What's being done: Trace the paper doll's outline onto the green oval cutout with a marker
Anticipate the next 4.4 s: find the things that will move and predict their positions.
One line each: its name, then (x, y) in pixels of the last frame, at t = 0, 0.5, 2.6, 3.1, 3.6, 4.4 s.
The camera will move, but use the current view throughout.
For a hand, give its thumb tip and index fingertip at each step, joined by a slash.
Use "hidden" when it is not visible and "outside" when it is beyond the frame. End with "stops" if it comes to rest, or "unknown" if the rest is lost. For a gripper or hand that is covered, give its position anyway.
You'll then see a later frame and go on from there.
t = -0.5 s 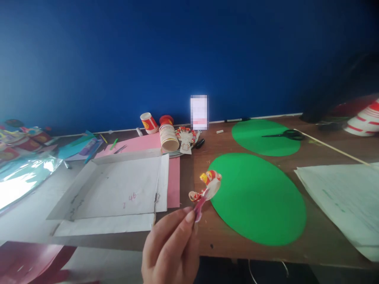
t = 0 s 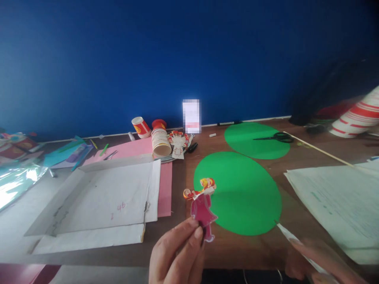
paper doll with maroon dress: (201, 200) (217, 185) hidden hidden (214, 202) (220, 202)
white marker: hidden (287, 209) hidden hidden (276, 217) (271, 223)
left hand: (190, 235)/(199, 233) (224, 212)/(228, 210) unknown

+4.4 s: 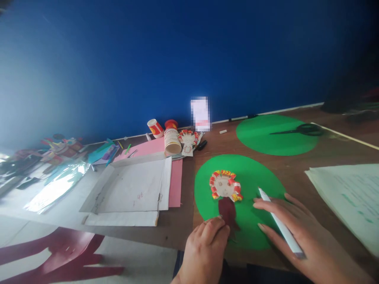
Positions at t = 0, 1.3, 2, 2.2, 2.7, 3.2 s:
paper doll with maroon dress: (226, 198) (230, 197) (229, 198) (228, 198) (229, 199) (233, 201)
white marker: (281, 223) (280, 221) (284, 216) stops
left hand: (225, 235)/(230, 228) (229, 235)/(233, 233) (228, 234)/(234, 236) (229, 234)/(235, 236) (232, 240)/(238, 242) (236, 242)/(241, 244)

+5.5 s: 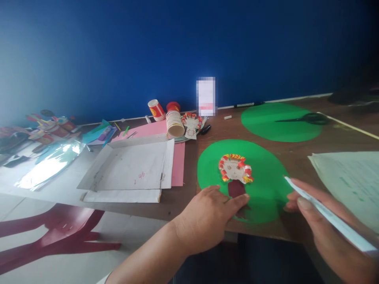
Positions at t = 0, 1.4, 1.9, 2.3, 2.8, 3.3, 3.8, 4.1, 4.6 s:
white marker: (329, 215) (320, 220) (293, 205) (294, 203) (278, 206) (266, 204) (263, 201) (264, 203) (261, 208)
left hand: (222, 213)/(246, 198) (235, 218)/(245, 214) (243, 204)/(241, 211) (244, 202)/(243, 205) (248, 204)/(246, 198) (246, 207)/(246, 199) (244, 206)/(245, 199) (246, 209)/(245, 199) (245, 209)/(245, 201)
right hand: (297, 199)/(288, 183) (287, 206)/(280, 197) (265, 194)/(261, 192) (268, 193)/(265, 192) (256, 196)/(253, 193) (251, 197)/(247, 193) (250, 196)/(244, 191) (250, 197)/(243, 189) (256, 202)/(242, 188)

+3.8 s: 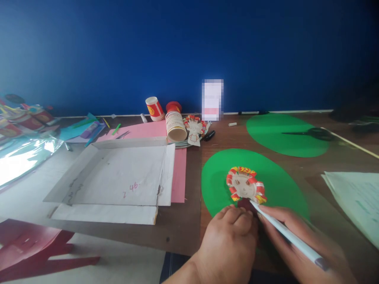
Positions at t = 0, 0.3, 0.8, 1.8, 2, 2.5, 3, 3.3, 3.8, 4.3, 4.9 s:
white marker: (287, 233) (286, 233) (282, 239) (296, 242) (295, 239) (290, 231) (289, 224) (290, 221) (289, 216) (287, 212) (289, 210)
right hand: (270, 223)/(261, 215) (267, 223)/(258, 212) (273, 228)/(257, 211) (271, 228)/(264, 219) (270, 225)/(264, 218) (268, 220)/(262, 211) (266, 216)/(261, 208) (266, 214)/(261, 206) (266, 209)/(261, 204) (265, 206)/(260, 201) (264, 205)/(259, 201)

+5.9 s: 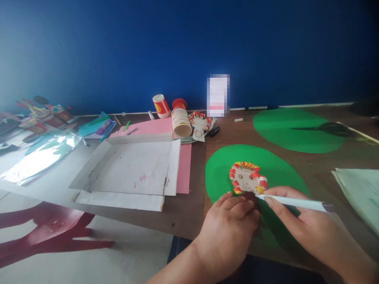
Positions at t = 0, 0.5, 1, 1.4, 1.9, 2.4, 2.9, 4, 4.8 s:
white marker: (293, 202) (294, 202) (297, 204) (300, 207) (305, 214) (306, 220) (308, 225) (311, 234) (312, 232)
right hand: (268, 197)/(266, 198) (270, 197)/(269, 199) (274, 199)/(272, 201) (272, 200)/(271, 202) (275, 207)/(274, 209) (276, 212)/(275, 216) (278, 216)/(277, 218) (279, 224)/(275, 223) (280, 224)/(276, 222)

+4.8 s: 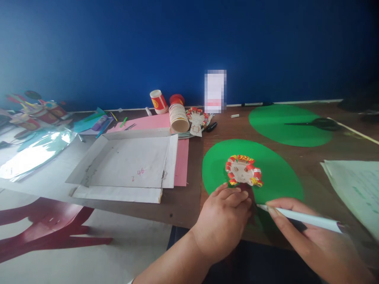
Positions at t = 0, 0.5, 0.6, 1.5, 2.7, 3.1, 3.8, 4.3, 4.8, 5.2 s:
white marker: (300, 217) (299, 214) (299, 213) (295, 209) (298, 210) (300, 212) (306, 218) (308, 220) stops
right hand: (272, 211)/(269, 210) (271, 209)/(267, 208) (270, 207)/(268, 209) (269, 206)/(264, 206) (270, 207)/(266, 211) (273, 210)/(270, 216) (279, 212)/(275, 217) stops

